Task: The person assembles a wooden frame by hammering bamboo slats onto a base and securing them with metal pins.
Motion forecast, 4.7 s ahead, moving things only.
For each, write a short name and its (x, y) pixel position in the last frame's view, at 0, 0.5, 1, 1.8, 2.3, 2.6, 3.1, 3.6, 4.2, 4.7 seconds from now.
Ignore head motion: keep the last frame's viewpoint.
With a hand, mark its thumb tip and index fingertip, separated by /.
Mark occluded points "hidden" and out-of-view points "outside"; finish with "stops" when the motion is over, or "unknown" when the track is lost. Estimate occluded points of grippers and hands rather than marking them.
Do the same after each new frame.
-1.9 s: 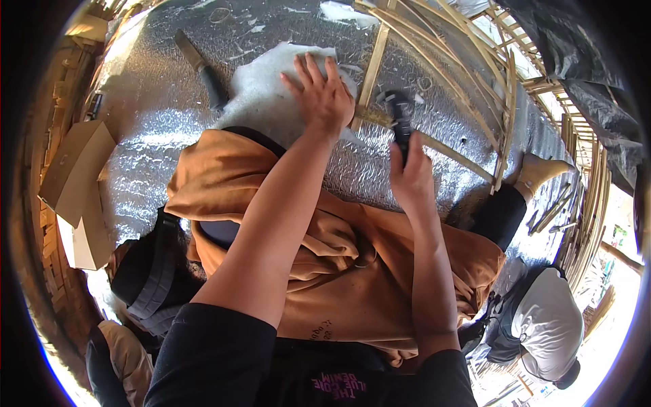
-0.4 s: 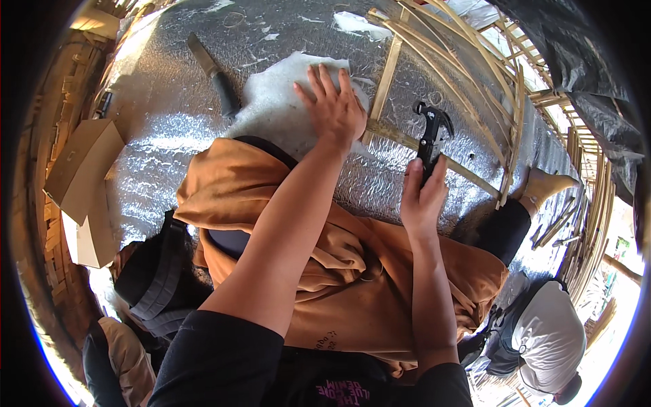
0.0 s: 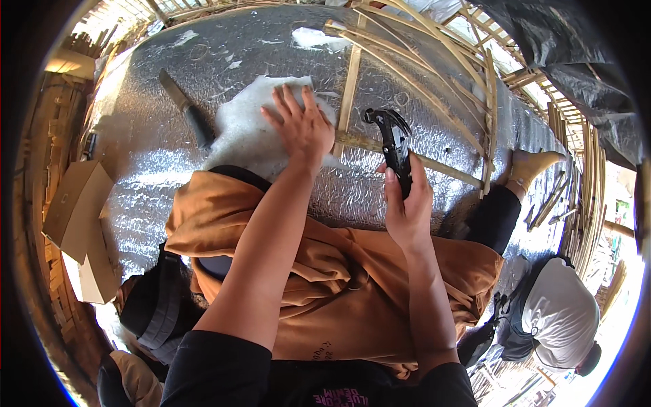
black claw hammer: (395, 148) (394, 137) (375, 152) (371, 151) (377, 151) (378, 148) (367, 157) (365, 153) (319, 147) (327, 136)
left hand: (316, 109)/(302, 86) (315, 109)/(301, 87) (315, 107)/(303, 87) (315, 109)/(303, 87) (317, 108)/(304, 87) (315, 108)/(303, 87) (319, 109)/(308, 86) (322, 106)/(297, 90) (332, 153)/(332, 164) (336, 152)/(320, 159)
right hand: (387, 172)/(395, 155) (383, 164)/(400, 142) (372, 169)/(379, 164) (372, 167)/(376, 172) (374, 165)/(378, 170) (368, 167)/(383, 156) (363, 172)/(376, 167) (363, 169)/(374, 164) (343, 194)/(349, 160) (368, 175)/(389, 141)

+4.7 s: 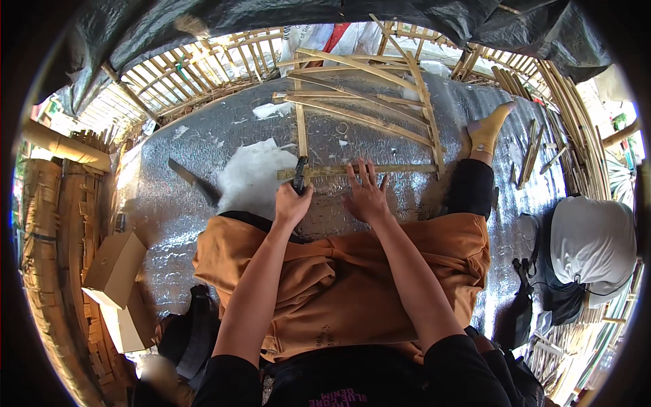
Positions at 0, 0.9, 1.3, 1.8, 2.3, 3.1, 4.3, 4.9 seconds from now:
black claw hammer: (299, 176) (301, 174) (301, 180) (295, 174) (295, 176) (286, 172) (299, 183) (298, 181)
left hand: (309, 186)/(300, 195) (307, 188)/(300, 194) (307, 187)/(300, 194) (308, 186)/(303, 191) (304, 184)/(297, 191) (299, 180)/(290, 183) (305, 189)/(294, 192) (307, 191)/(298, 193)

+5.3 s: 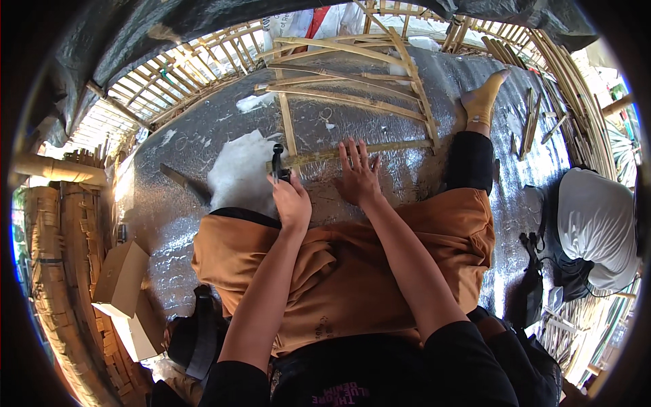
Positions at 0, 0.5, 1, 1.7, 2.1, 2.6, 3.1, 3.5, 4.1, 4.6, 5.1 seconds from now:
black claw hammer: (279, 167) (273, 167) (270, 163) (281, 167) (303, 165) (340, 170) (362, 172) (358, 170) (359, 171) (315, 157) (313, 167)
left hand: (294, 173)/(285, 176) (290, 171)/(280, 174) (286, 168)/(278, 165) (291, 168)/(286, 174) (311, 170)/(307, 170) (362, 174)/(348, 167) (313, 175)/(299, 145) (300, 176)/(266, 146) (308, 178)/(269, 145) (312, 176)/(275, 145) (309, 172)/(273, 146)

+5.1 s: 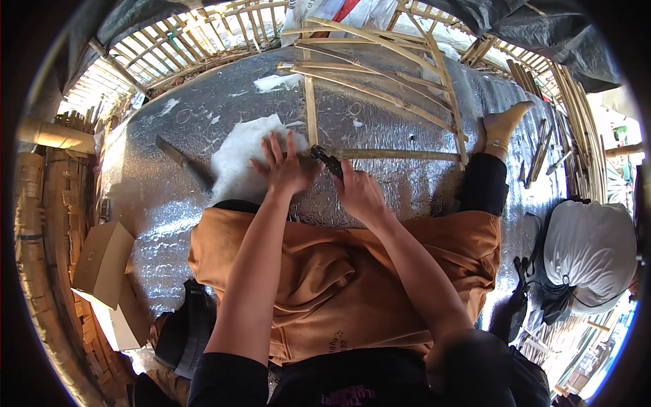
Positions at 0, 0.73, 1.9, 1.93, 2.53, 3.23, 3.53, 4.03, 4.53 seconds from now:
black claw hammer: (332, 164) (343, 154) (338, 151) (334, 163) (353, 145) (332, 165) (333, 168) (401, 134) (390, 150)
right hand: (338, 178)/(345, 167) (343, 166)/(351, 165) (336, 171)/(345, 166) (337, 170)/(346, 168) (348, 160)/(356, 163) (334, 177)/(346, 166) (336, 172)/(347, 167) (390, 142)/(389, 149) (385, 159)/(392, 164)

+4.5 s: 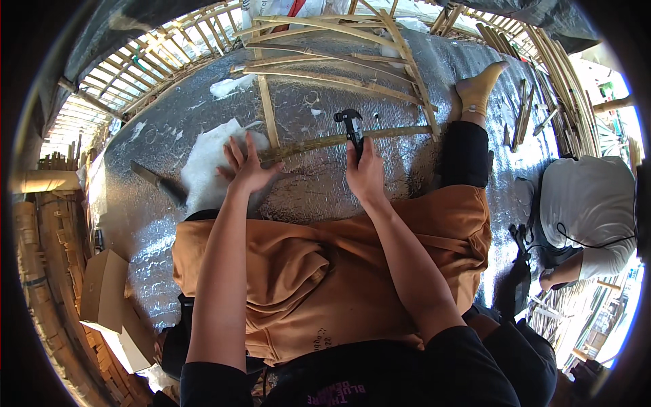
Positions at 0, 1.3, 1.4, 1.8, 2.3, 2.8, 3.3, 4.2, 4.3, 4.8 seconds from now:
black claw hammer: (353, 133) (348, 145) (346, 143) (350, 143) (352, 143) (339, 134) (310, 157) (310, 148) (313, 148) (304, 162)
right hand: (350, 143)/(359, 146) (346, 159)/(357, 153) (345, 158)/(356, 152) (348, 158)/(360, 149) (349, 157)/(361, 150) (336, 150)/(342, 148) (314, 172)/(323, 167) (306, 168)/(317, 163) (307, 170)/(318, 166) (309, 177)/(317, 172)

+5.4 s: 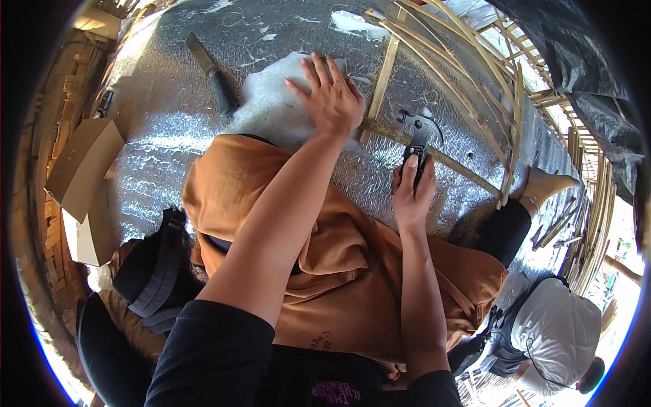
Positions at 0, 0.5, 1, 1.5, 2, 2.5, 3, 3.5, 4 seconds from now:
black claw hammer: (417, 146) (391, 144) (417, 143) (401, 144) (401, 145) (403, 139) stops
right hand: (411, 156)/(405, 160) (386, 158)/(396, 162) (402, 157)/(419, 148) (394, 162)/(413, 152) (392, 162)/(410, 154) (394, 157)/(415, 144) stops

